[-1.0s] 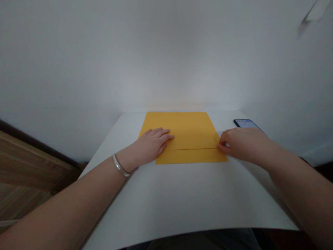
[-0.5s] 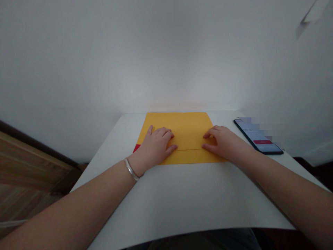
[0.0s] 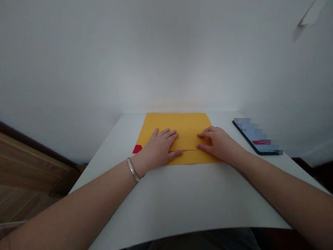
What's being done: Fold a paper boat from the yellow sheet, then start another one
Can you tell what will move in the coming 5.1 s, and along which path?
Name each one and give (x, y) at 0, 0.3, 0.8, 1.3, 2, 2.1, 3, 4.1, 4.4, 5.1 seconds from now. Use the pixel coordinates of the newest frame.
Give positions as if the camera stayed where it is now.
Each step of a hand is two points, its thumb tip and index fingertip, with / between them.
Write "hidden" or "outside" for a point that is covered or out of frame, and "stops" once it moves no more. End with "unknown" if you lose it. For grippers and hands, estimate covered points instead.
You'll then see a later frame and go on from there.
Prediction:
folded yellow paper: (188, 147) (188, 146) (189, 139) (187, 123) (188, 147) (192, 152) (190, 144) (192, 144) (192, 143) (189, 140)
left hand: (182, 151)/(179, 135) (180, 148)/(178, 141) (171, 141)/(170, 143) unknown
right hand: (198, 145)/(198, 137) (205, 138)/(198, 130) (213, 119)/(205, 119) (199, 132)/(195, 126) (201, 137)/(197, 127) (201, 138)/(197, 130) (206, 136)/(205, 133) (205, 136)/(202, 135) (205, 136)/(202, 135) (196, 164)/(190, 147)

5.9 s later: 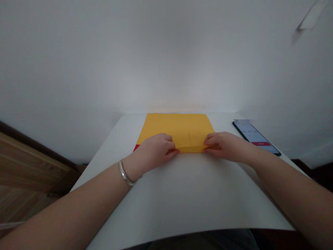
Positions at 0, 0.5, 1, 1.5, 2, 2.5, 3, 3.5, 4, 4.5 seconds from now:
left hand: (177, 151)/(170, 155) (176, 147)/(171, 148) (176, 147)/(171, 147) (177, 148)/(172, 145) (170, 151)/(171, 147) (163, 152)/(170, 150) (172, 144)/(171, 142) (181, 149)/(185, 147) (183, 156)/(187, 151) (184, 160)/(191, 150)
right hand: (206, 149)/(206, 155) (204, 146)/(206, 150) (193, 149)/(192, 141) (188, 147)/(192, 145) (191, 148)/(193, 145) (193, 149)/(195, 147) (192, 148)/(193, 145) (187, 145)/(189, 144) (197, 148)/(196, 140) (205, 151)/(205, 140)

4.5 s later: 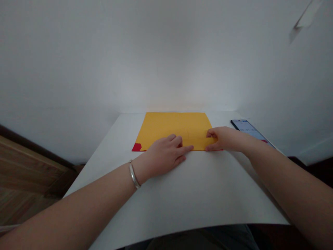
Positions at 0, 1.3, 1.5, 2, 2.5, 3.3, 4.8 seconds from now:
left hand: (186, 157)/(193, 148) (186, 157)/(195, 149) (188, 158)/(196, 149) (181, 164)/(190, 151) (174, 165)/(162, 163) (175, 142)/(174, 137) (163, 149)/(174, 143)
right hand: (206, 149)/(206, 138) (205, 147)/(207, 146) (195, 147)/(200, 147) (190, 148)/(202, 146) (189, 148)/(201, 145) (189, 145)/(185, 145) (215, 146)/(218, 150)

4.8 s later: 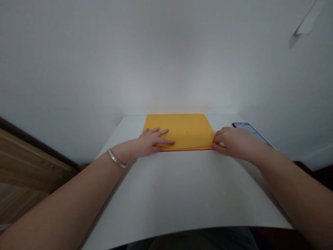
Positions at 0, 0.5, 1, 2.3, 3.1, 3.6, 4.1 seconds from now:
folded yellow paper: (185, 140) (186, 134) (185, 133) (185, 133) (185, 134) (186, 132) (187, 133)
left hand: (160, 147)/(171, 142) (178, 145)/(184, 143) (183, 150)/(184, 145) (173, 141)/(172, 133) (169, 137)/(173, 119) (173, 137)/(176, 136) (173, 140)/(176, 139)
right hand: (212, 145)/(214, 149) (192, 148)/(186, 146) (195, 144)/(195, 146) (201, 137)/(205, 135) (198, 138)/(198, 116) (204, 132)/(196, 130) (203, 138)/(195, 132)

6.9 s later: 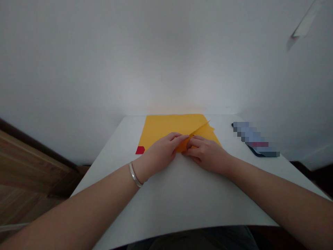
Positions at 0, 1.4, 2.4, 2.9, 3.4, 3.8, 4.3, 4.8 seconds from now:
folded yellow paper: (195, 134) (192, 141) (191, 139) (191, 135) (186, 137) (186, 136) (182, 136) (181, 135)
left hand: (174, 150)/(188, 138) (180, 154)/(186, 151) (177, 149)/(181, 147) (175, 145)/(182, 141) (180, 148)/(187, 146) (186, 154)/(186, 154) (181, 152)/(180, 153) (184, 154)/(188, 150)
right hand: (189, 154)/(183, 157) (206, 137)/(202, 135) (209, 130)/(207, 125) (205, 137)/(201, 135) (201, 143)/(192, 136) (198, 144)/(190, 138) (193, 156)/(190, 152) (197, 149)/(193, 152)

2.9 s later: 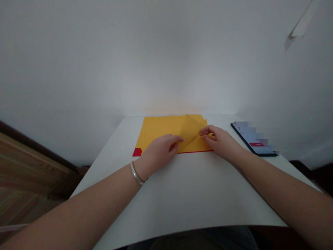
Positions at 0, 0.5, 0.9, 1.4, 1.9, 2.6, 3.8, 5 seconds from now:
folded yellow paper: (191, 135) (186, 137) (186, 136) (182, 136) stops
left hand: (176, 144)/(182, 141) (180, 148)/(187, 146) (186, 154)/(186, 153) (182, 152)/(180, 152) (185, 154)/(188, 150) (183, 154)/(188, 153) (184, 156)/(193, 154) (183, 157)/(191, 154)
right hand: (205, 136)/(201, 134) (201, 143)/(192, 136) (198, 143)/(190, 137) (193, 155)/(190, 152) (197, 149)/(193, 151) (194, 148)/(197, 150) (196, 150)/(202, 147) (201, 148)/(200, 148)

